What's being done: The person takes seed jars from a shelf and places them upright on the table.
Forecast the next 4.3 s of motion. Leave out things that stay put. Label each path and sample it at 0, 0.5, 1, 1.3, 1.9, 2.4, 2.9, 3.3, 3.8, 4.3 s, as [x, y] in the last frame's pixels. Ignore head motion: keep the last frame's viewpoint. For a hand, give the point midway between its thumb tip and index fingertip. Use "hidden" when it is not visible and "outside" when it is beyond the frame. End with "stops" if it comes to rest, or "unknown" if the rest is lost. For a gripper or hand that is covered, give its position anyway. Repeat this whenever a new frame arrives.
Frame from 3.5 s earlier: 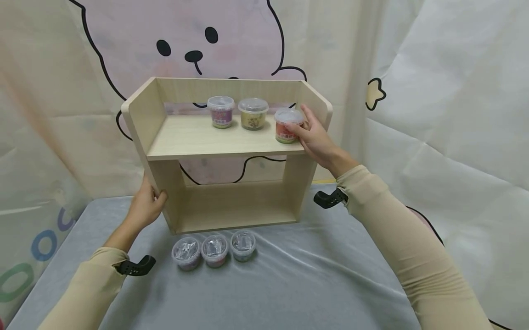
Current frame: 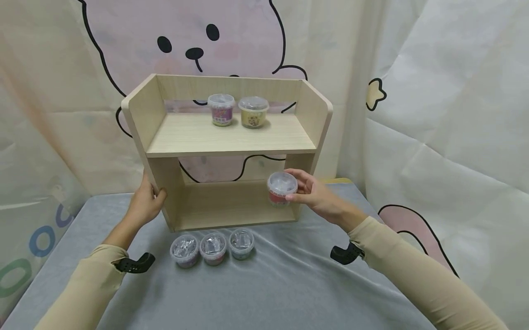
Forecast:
red-labeled seed jar: [282, 188] [277, 213] [272, 231] [271, 239] stops
right hand: [287, 186] [283, 211] [278, 229] [276, 238] [273, 239] [276, 212] [270, 175] [263, 147] [250, 123] [234, 108]

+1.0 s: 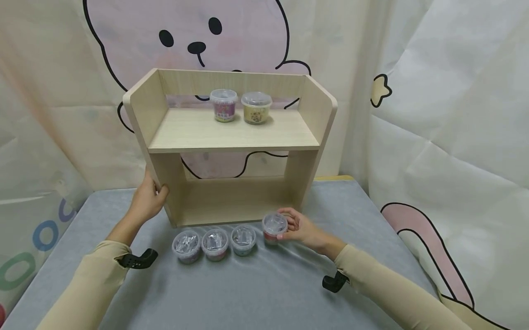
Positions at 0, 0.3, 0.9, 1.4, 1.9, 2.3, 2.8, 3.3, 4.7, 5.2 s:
right hand: [280, 227] [278, 235] [275, 236] [279, 209] [273, 173] [266, 143] [253, 119] [237, 104] [231, 95] [226, 100]

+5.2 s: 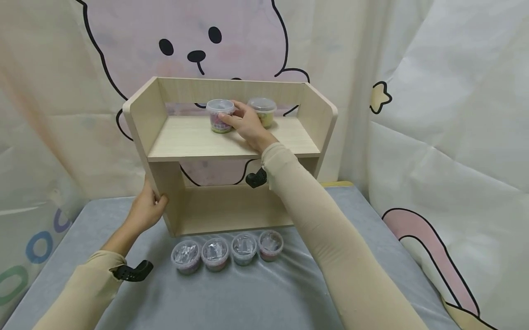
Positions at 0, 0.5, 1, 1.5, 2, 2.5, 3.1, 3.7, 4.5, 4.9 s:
purple-labeled seed jar: [221, 115] [219, 118] [223, 127] [242, 131] [254, 147] [264, 161] [278, 178] [286, 193] [299, 222] [301, 238]
right hand: [225, 106] [225, 110] [231, 118] [251, 123] [263, 141] [274, 155] [287, 172] [295, 190] [308, 222] [310, 237]

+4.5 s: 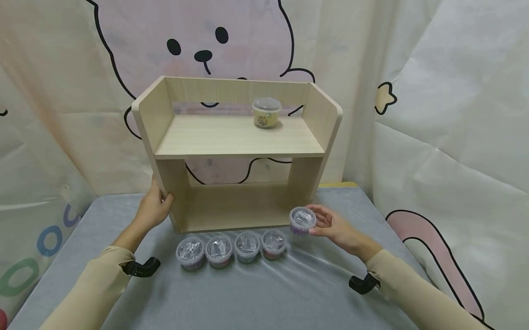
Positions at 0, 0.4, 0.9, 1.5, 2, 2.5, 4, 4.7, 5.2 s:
purple-labeled seed jar: [303, 221] [304, 237] [300, 243] stops
right hand: [311, 221] [313, 236] [309, 244] [310, 245] [316, 228] [313, 209] [291, 115] [282, 101] [277, 103]

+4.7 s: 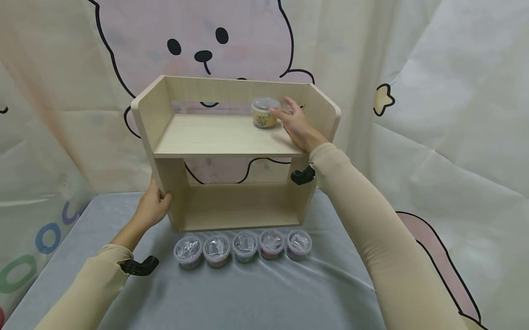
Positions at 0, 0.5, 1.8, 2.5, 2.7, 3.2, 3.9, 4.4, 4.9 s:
yellow-labeled seed jar: [265, 113] [266, 113] [263, 118] [274, 114] [283, 125] [301, 153] [322, 183] [329, 206] [332, 226]
right hand: [281, 101] [277, 104] [268, 107] [284, 105] [292, 116] [312, 146] [332, 177] [340, 202] [343, 225]

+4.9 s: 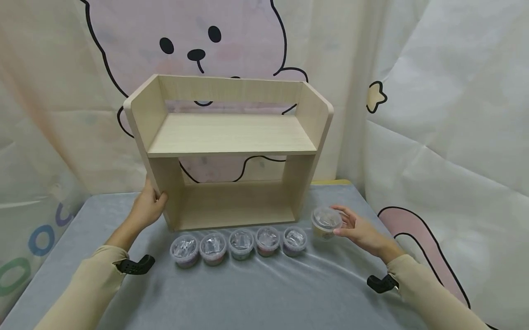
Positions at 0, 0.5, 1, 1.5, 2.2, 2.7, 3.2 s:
yellow-labeled seed jar: [326, 222] [323, 237] stops
right hand: [336, 221] [334, 235] [331, 236] [334, 238] [334, 239] [335, 239] [339, 231]

